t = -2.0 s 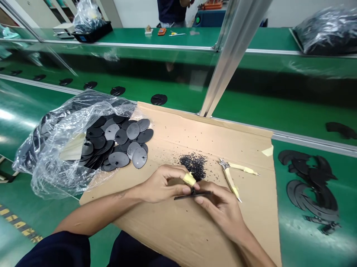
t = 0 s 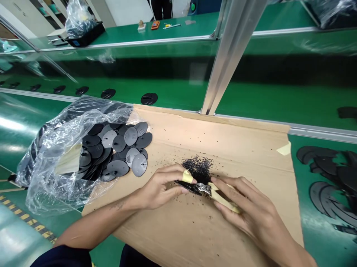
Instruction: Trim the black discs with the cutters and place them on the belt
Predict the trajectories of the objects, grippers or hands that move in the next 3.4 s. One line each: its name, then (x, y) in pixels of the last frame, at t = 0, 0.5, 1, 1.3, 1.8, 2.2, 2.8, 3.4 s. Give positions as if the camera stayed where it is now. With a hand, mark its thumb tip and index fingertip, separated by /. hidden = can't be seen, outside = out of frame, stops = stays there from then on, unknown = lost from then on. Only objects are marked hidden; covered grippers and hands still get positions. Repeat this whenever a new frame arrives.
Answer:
yellow-handled cutters: (216, 195) (219, 192) (220, 204) (207, 214) (220, 197) (219, 200) (222, 203) (244, 176)
black disc assembly: (191, 187) (189, 183) (184, 175) (190, 183) (193, 188) (194, 197) (195, 198) (185, 140)
left hand: (191, 191)/(198, 183) (187, 187)/(198, 176) (186, 175)/(186, 165) (190, 187)/(195, 174) (183, 184)/(195, 180) (186, 188)/(200, 185) (186, 188)/(200, 185) (179, 134)/(181, 143)
right hand: (218, 199)/(210, 180) (220, 194)/(214, 178) (218, 206)/(209, 186) (208, 212)/(201, 195) (221, 198)/(217, 181) (219, 201)/(217, 185) (225, 201)/(219, 189) (241, 179)/(240, 168)

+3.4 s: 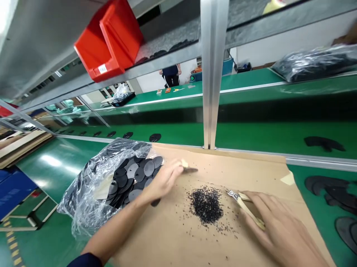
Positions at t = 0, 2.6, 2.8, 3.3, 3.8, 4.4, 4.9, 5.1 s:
yellow-handled cutters: (242, 202) (242, 206) (241, 210) (240, 214) (241, 203) stops
black disc assembly: (189, 170) (175, 141) stops
curved black plastic piece: (324, 143) (324, 143) (324, 143) (310, 149) (295, 156) (242, 220) (230, 223) (229, 231)
black plastic disc: hidden hidden hidden hidden hidden (155, 193) (160, 191) (177, 197)
left hand: (183, 165)/(186, 173) (127, 142)/(123, 141) (154, 133)/(153, 137) (324, 164)/(326, 162) (281, 145)/(281, 148) (161, 182)/(160, 185) (159, 189)/(159, 194) (174, 196)/(173, 198)
right hand: (242, 207)/(241, 197) (237, 208)/(238, 198) (236, 214)/(241, 204) (231, 220)/(242, 204) (266, 211)/(273, 187) (229, 207)/(228, 202) (224, 213)/(219, 200) (223, 218)/(215, 207)

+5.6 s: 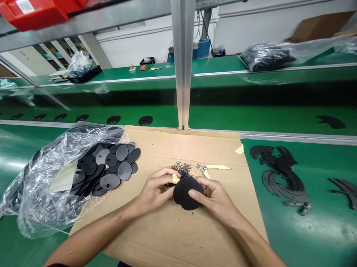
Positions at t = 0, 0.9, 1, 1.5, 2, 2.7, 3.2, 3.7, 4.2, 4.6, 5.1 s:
yellow-handled cutters: (208, 170) (208, 170) (208, 170) (208, 170) (208, 170) (208, 170) (208, 170) (208, 170) (186, 190) (188, 191) (191, 186)
curved black plastic piece: (189, 194) (185, 195) (185, 196) (184, 192) (180, 195) (178, 197) (176, 214) (163, 178) (165, 185) (169, 190) (164, 182)
black plastic disc: (180, 187) hidden hidden hidden (178, 191) (175, 197) (165, 217) (163, 178) (165, 185) (169, 190) (164, 182)
left hand: (177, 186)/(181, 185) (181, 191)/(186, 175) (180, 191)/(186, 176) (180, 188)/(182, 179) (180, 197)/(187, 182) (171, 200)/(186, 192) (179, 200)/(183, 201) (169, 176)/(170, 171) (171, 188)/(172, 180) (170, 192)/(173, 183) (169, 183)/(173, 174)
right hand: (188, 190)/(188, 191) (183, 188)/(187, 196) (184, 188)/(186, 195) (185, 189)/(185, 195) (187, 196)/(176, 190) (183, 198)/(175, 197) (182, 202)/(179, 206) (198, 180)/(202, 160) (187, 194)/(180, 177) (189, 193)/(180, 180) (192, 187)/(187, 176)

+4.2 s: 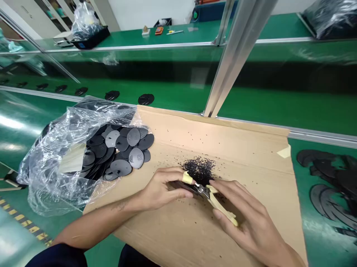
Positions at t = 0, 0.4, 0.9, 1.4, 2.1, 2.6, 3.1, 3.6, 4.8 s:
yellow-handled cutters: (213, 199) (214, 199) (218, 193) (215, 229) (216, 204) (216, 204) (227, 197) (248, 189) (240, 182)
curved black plastic piece: (187, 188) (191, 192) (186, 184) (194, 195) (195, 202) (197, 203) (191, 186) (190, 100) (173, 104)
black plastic disc: (185, 186) (189, 190) (186, 182) (193, 192) (194, 199) (195, 200) (190, 185) (189, 100) (173, 104)
left hand: (195, 195)/(196, 184) (194, 199)/(197, 188) (192, 187)/(197, 176) (193, 190)/(198, 180) (193, 200)/(203, 190) (194, 199)/(205, 191) (194, 188)/(193, 184) (196, 99)/(194, 93) (166, 158)/(172, 155)
right hand: (215, 205)/(209, 183) (217, 204)/(208, 187) (220, 195)/(217, 182) (216, 228)/(204, 206) (219, 206)/(214, 190) (221, 207)/(213, 191) (231, 195)/(222, 185) (241, 185)/(243, 175) unknown

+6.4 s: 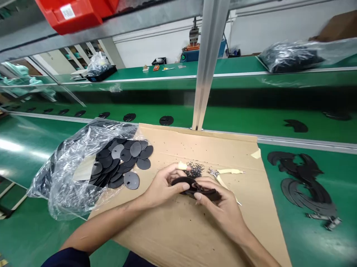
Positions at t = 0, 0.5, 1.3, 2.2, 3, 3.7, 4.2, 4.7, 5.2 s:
yellow-handled cutters: (221, 176) (221, 176) (221, 176) (221, 176) (221, 176) (221, 176) (221, 176) (215, 178) (204, 185)
curved black plastic piece: (205, 193) (202, 198) (195, 198) (189, 197) (189, 200) (184, 212) (185, 197) (181, 181) (183, 183)
black plastic disc: (184, 185) (181, 182) (187, 193) (185, 193) (186, 197) (171, 214) (183, 194) (181, 180) (182, 182)
left hand: (191, 184)/(191, 174) (180, 178)/(183, 170) (188, 192)/(194, 178) (191, 201)/(195, 187) (193, 210)/(197, 191) (188, 204)/(191, 202) (190, 199)/(195, 189) (185, 182)/(187, 177) (186, 190)/(191, 176)
right hand: (195, 190)/(192, 184) (192, 191)/(192, 186) (192, 191)/(186, 188) (197, 198)/(191, 194) (195, 199)/(190, 200) (192, 202)/(188, 202) (199, 196)/(195, 187) (217, 182)/(214, 169) (207, 187)/(204, 171)

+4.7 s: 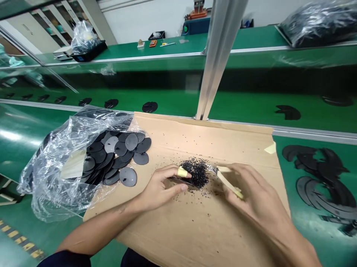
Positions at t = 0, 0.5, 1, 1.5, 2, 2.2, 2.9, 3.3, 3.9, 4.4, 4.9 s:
yellow-handled cutters: (223, 177) (211, 184) (211, 190) (213, 193) (216, 182) (218, 183) (207, 213) (212, 191) (210, 193) (214, 185) (242, 171)
curved black plastic piece: (184, 180) (185, 183) (187, 188) (189, 190) (179, 175) (182, 174) (187, 183) (190, 192) (191, 197) (188, 189) (176, 147)
black plastic disc: (183, 179) (185, 182) (186, 187) (188, 189) (179, 175) (181, 174) (186, 181) (189, 190) (190, 194) (187, 188) (176, 147)
left hand: (188, 183)/(191, 176) (190, 190)/(196, 175) (189, 191)/(193, 180) (189, 193)/(194, 182) (183, 177)/(186, 168) (180, 172)/(177, 161) (185, 182)/(192, 174) (185, 186)/(195, 179) (187, 192)/(196, 184) (187, 189)/(194, 181) (161, 134)/(177, 139)
right hand: (226, 182)/(223, 166) (214, 187)/(212, 170) (211, 195)/(208, 178) (214, 194)/(211, 183) (215, 184)/(215, 173) (217, 185)/(215, 173) (208, 215)/(198, 192) (214, 194)/(211, 176) (214, 195)/(210, 182) (215, 186)/(213, 175) (238, 171)/(238, 161)

